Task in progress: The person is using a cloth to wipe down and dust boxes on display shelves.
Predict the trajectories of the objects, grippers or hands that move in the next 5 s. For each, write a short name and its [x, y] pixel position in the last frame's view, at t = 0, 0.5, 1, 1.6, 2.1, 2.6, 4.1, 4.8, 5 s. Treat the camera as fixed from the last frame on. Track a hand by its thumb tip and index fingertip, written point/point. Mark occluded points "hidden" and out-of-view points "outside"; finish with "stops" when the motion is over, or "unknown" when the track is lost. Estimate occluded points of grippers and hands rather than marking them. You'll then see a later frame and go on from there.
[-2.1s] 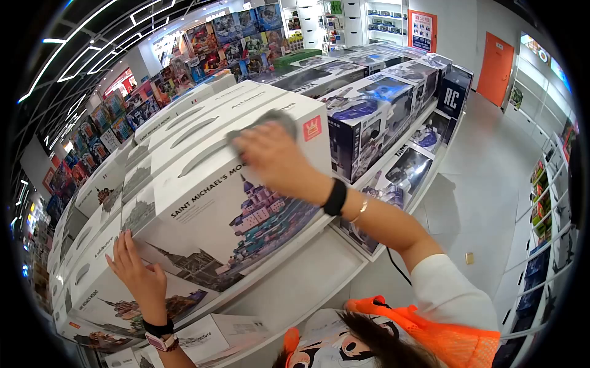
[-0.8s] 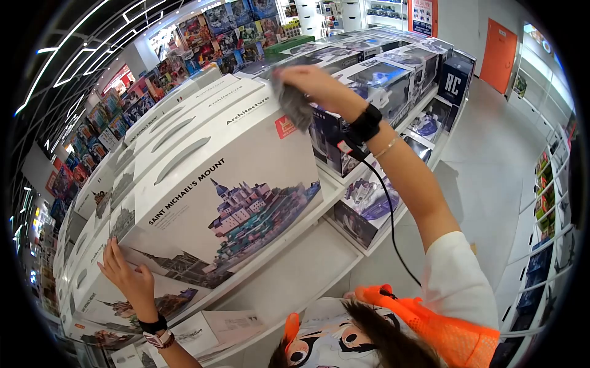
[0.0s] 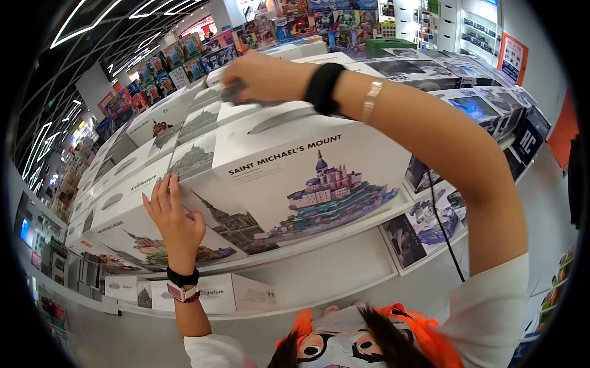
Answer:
gray cleaning cloth: [233, 91] [314, 108] [230, 106] [329, 99] [259, 116] [342, 111] [306, 121] [264, 118] [345, 104]
right hand: [235, 101]/[223, 90] [332, 94]/[316, 96] [217, 105]/[206, 105] [313, 92]/[300, 92] [270, 120]/[256, 116] [341, 108]/[329, 101] [305, 117]/[296, 116] [269, 116]/[254, 110] [328, 96]/[314, 92]

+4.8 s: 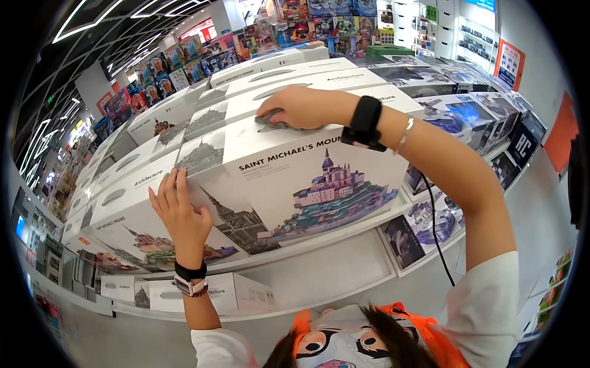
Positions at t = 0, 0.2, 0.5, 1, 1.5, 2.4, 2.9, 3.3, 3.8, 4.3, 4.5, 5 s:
gray cleaning cloth: [272, 119] [348, 108] [270, 114] [380, 100] [302, 109] [317, 109] [392, 99] [354, 90] [364, 89] [202, 127] [219, 114] [334, 74]
right hand: [277, 117]/[263, 111] [332, 100]/[318, 96] [268, 105]/[253, 100] [378, 94]/[362, 92] [316, 109]/[308, 110] [332, 111]/[318, 103] [399, 92]/[386, 86] [342, 81]/[345, 78] [350, 78]/[353, 77] [202, 119]/[204, 115] [215, 107]/[218, 105] [338, 69]/[332, 68]

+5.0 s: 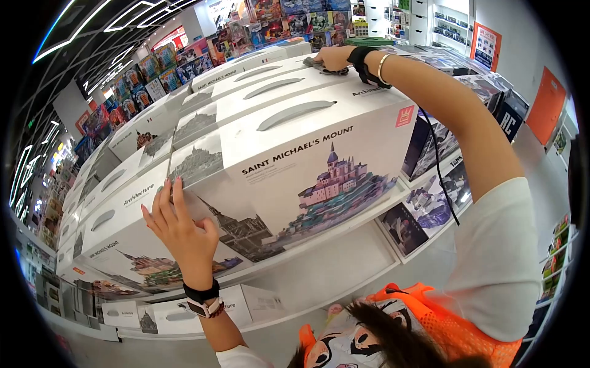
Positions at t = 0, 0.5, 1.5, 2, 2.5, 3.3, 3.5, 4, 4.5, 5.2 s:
gray cleaning cloth: [323, 67] [333, 74] [336, 80] [313, 84] [284, 90] [291, 93] [226, 117] [218, 55] [355, 62] [308, 81]
right hand: [327, 62]/[320, 62] [331, 67]/[326, 66] [333, 73]/[324, 74] [308, 84]/[291, 77] [286, 95]/[269, 89] [277, 98]/[277, 87] [214, 123]/[212, 115] [212, 44]/[196, 47] [345, 56]/[340, 51] [299, 82]/[284, 83]

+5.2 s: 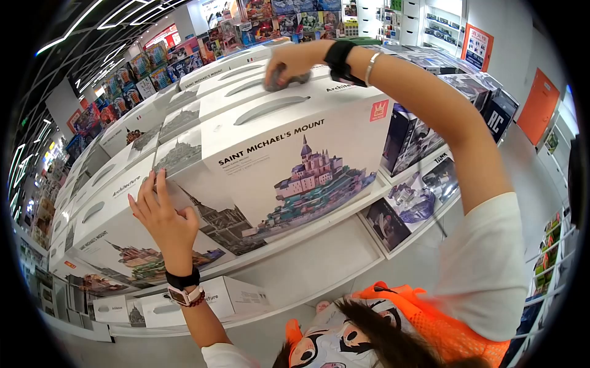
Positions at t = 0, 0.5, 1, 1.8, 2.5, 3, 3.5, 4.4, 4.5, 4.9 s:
gray cleaning cloth: [285, 78] [355, 61] [357, 60] [345, 63] [372, 47] [379, 66] [392, 72] [348, 80] [344, 81] [327, 86]
right hand: [276, 80]/[262, 81] [348, 45]/[344, 45] [355, 51]/[345, 49] [351, 59]/[331, 60] [381, 49]/[365, 46] [388, 73]/[369, 68] [403, 69]/[384, 61] [380, 76]/[385, 75] [377, 68]/[379, 66] [328, 79]/[328, 78]

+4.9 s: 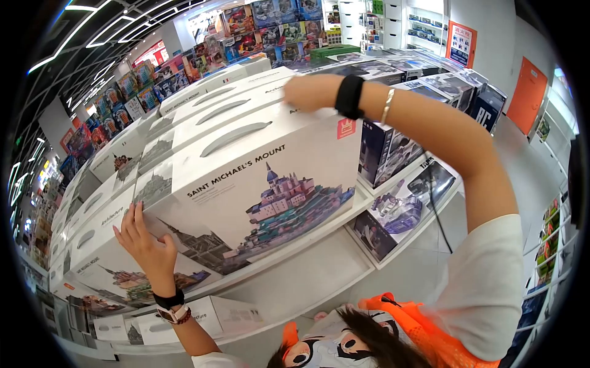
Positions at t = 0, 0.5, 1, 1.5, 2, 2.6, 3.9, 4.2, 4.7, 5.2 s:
gray cleaning cloth: [293, 106] [233, 126] [229, 114] [203, 120] [215, 130] [346, 86] [83, 220] [71, 262] [114, 221] [76, 242]
left hand: [157, 234]/[140, 200] [155, 234]/[139, 200] [155, 235]/[138, 201] [155, 236]/[137, 203] [155, 236]/[137, 202] [155, 234]/[137, 203] [94, 305]/[71, 285] [87, 284]/[67, 266] [84, 285]/[65, 266] [80, 280]/[65, 264]
right hand: [294, 99]/[294, 97] [240, 122]/[222, 131] [232, 117]/[215, 123] [194, 126]/[185, 133] [230, 121]/[225, 124] [340, 73]/[337, 73] [83, 225]/[77, 208] [73, 263]/[68, 258] [117, 223]/[109, 216] [77, 239]/[74, 240]

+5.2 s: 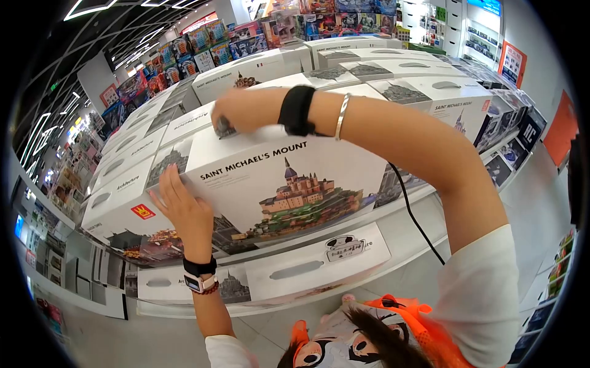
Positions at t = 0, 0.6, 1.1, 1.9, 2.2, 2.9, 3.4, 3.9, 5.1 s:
gray cleaning cloth: [225, 128] [384, 96] [328, 105] [353, 87] [364, 93] [287, 168] [332, 96] [300, 86] [315, 65]
left hand: [189, 196]/[174, 163] [190, 197]/[174, 162] [189, 197]/[174, 162] [189, 198]/[175, 163] [189, 198]/[174, 164] [187, 207]/[162, 168] [166, 214]/[161, 176] [173, 197]/[167, 168] [176, 201]/[168, 169]
right hand: [232, 122]/[217, 126] [391, 93]/[375, 90] [341, 106]/[322, 101] [362, 89]/[345, 86] [367, 97]/[356, 88] [297, 168]/[270, 160] [332, 102]/[323, 91] [303, 92]/[291, 84] [331, 73]/[319, 71]

